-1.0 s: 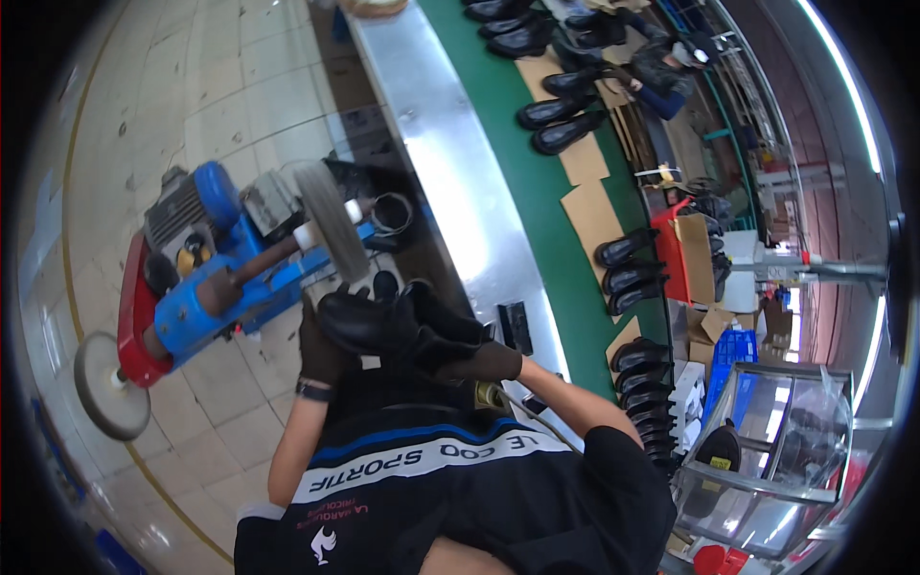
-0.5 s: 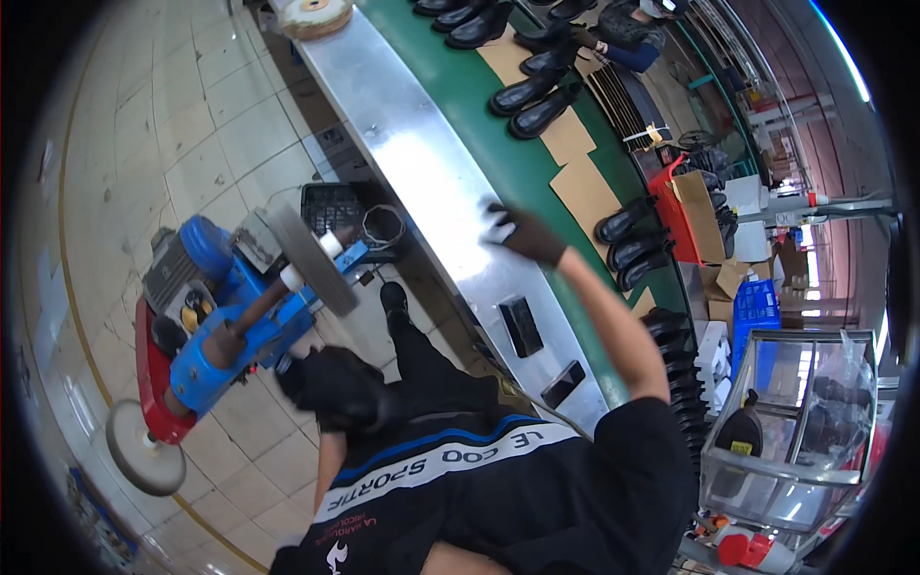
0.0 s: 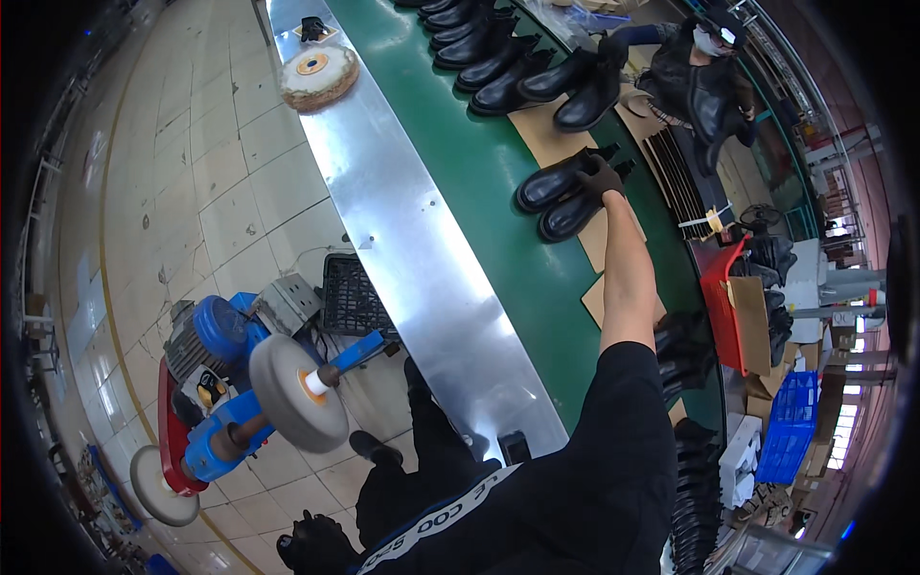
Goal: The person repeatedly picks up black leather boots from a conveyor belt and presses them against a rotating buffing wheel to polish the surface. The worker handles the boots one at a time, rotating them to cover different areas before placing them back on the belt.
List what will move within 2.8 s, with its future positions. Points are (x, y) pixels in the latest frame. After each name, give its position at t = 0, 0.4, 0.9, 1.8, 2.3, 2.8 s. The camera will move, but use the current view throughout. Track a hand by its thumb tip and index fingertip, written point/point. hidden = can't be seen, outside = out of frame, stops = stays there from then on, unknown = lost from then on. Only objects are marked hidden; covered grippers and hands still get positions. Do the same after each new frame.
black leather boot: (319, 546) (319, 527) (312, 522) (290, 523) (300, 481) (399, 468)
black leather boot: (553, 183) (586, 193) (606, 236) stops
black leather boot: (572, 214) (595, 228) (614, 271) stops
black leather boot: (588, 101) (588, 101) (588, 101) (583, 201) (584, 210) (584, 210)
black leather boot: (556, 79) (556, 79) (556, 79) (568, 172) (562, 188) (562, 188)
left hand: (305, 462)/(307, 454) (314, 436)/(313, 426) (300, 434)/(295, 425) (270, 441)/(259, 429) (255, 432)/(226, 413) (326, 410)/(363, 402)
right hand: (581, 173)/(597, 156) (619, 190)/(626, 194) (595, 145)/(605, 132) (590, 163)/(603, 152) (363, 558)/(342, 507) (411, 499)/(411, 483)

